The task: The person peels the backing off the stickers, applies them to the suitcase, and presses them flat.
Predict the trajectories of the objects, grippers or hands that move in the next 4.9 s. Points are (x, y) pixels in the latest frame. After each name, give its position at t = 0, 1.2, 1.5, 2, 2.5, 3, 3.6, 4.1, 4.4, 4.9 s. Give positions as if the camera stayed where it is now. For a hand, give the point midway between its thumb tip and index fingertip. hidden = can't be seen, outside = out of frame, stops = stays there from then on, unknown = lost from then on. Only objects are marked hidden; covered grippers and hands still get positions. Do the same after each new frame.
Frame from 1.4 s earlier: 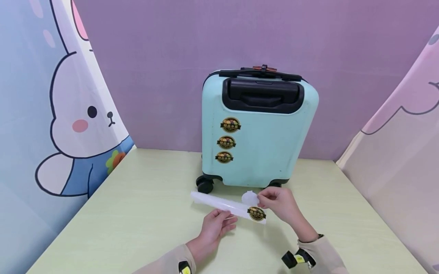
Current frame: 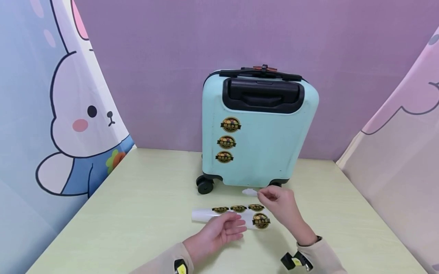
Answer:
round gold and black sticker: (250, 192) (244, 188) (244, 188) (241, 188) (240, 187) (241, 190) (242, 193) (241, 194) (241, 192) (243, 182)
left hand: (237, 217) (237, 192) (236, 191) (233, 190) (231, 190) (232, 191) (233, 192) (233, 190) (233, 188) (235, 177)
right hand: (258, 196) (249, 196) (248, 196) (247, 199) (249, 196) (251, 190) (250, 191) (249, 194) (249, 193) (252, 184)

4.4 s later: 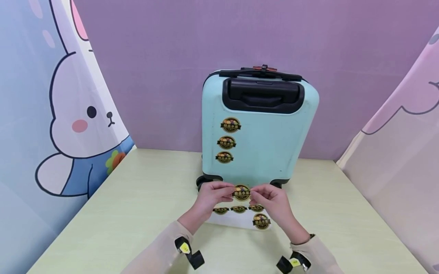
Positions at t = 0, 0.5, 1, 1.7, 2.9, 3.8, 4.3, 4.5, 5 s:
round gold and black sticker: (241, 193) (243, 182) (247, 171) (249, 155) (257, 133) (259, 128) stops
left hand: (233, 188) (235, 178) (238, 166) (238, 151) (246, 132) stops
right hand: (250, 193) (252, 184) (256, 172) (257, 157) (266, 134) (268, 130) (269, 133) (269, 134) (273, 129)

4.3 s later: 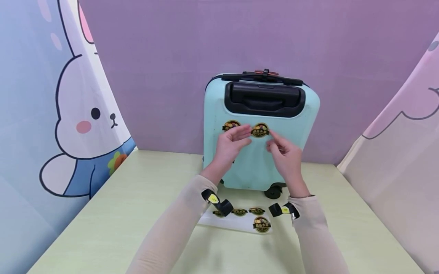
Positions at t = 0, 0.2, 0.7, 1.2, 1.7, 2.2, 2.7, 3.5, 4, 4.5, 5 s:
left hand: (250, 132) (249, 133) (249, 133) (249, 133) (246, 133) (243, 138) (239, 154) (235, 183) (237, 196) (241, 211) (245, 211)
right hand: (270, 136) (270, 137) (274, 132) (271, 124) (268, 123) (264, 124) (255, 129) (245, 155) (247, 183) (260, 200) (263, 211)

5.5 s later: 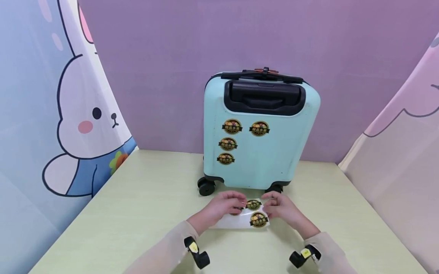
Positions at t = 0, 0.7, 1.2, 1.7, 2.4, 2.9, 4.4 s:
white sticker backing sheet: (233, 217) (232, 208) (232, 208) (232, 208) (229, 208) (231, 208) (228, 207)
round gold and black sticker: (259, 220) (254, 208) (253, 205) (253, 205) (251, 206) (251, 208) (247, 207)
left hand: (243, 201) (239, 191) (246, 194) (252, 196) (250, 199) (249, 199) (243, 199)
right hand: (261, 203) (260, 193) (258, 190) (257, 189) (256, 191) (256, 193) (258, 199)

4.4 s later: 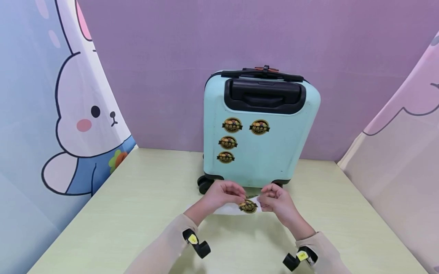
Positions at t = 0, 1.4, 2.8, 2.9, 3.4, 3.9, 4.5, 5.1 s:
round gold and black sticker: (248, 206) (242, 198) (242, 196) (243, 195) (244, 192) (248, 180) (252, 165) (254, 156)
left hand: (243, 198) (235, 188) (235, 186) (236, 186) (237, 182) (240, 170) (245, 157) (245, 147)
right hand: (258, 197) (263, 211) (258, 193) (255, 193) (251, 189) (255, 178) (258, 164) (260, 155)

